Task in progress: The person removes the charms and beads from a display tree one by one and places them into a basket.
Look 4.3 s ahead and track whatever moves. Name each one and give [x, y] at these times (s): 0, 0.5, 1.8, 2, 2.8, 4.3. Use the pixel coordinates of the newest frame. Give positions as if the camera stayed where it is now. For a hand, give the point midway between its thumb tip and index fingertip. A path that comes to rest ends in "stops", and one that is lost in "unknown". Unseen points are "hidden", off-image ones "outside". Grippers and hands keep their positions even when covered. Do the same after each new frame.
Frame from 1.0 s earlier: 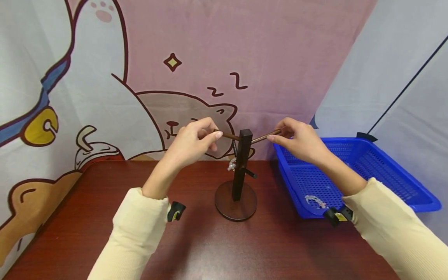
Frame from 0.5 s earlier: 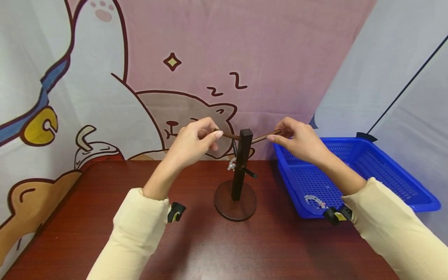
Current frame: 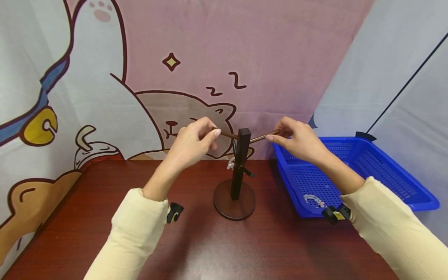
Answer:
left hand: [224, 133] [225, 140] [232, 167] [231, 166] [226, 161] [226, 156]
right hand: [277, 137] [279, 141] [274, 156] [271, 159] [272, 165] [273, 165]

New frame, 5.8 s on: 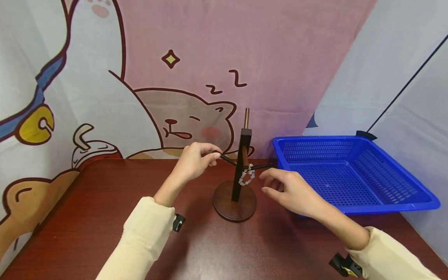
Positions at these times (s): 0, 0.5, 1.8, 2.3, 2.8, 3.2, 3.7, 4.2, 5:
pale beaded charm bracelet: [247, 175] [246, 174] [257, 174] [265, 171] [271, 169] [277, 167] [287, 169] [304, 167] [321, 183]
right hand: [267, 186] [251, 190] [266, 188] [278, 180] [285, 174] [290, 169] [301, 166] [319, 164] [337, 178]

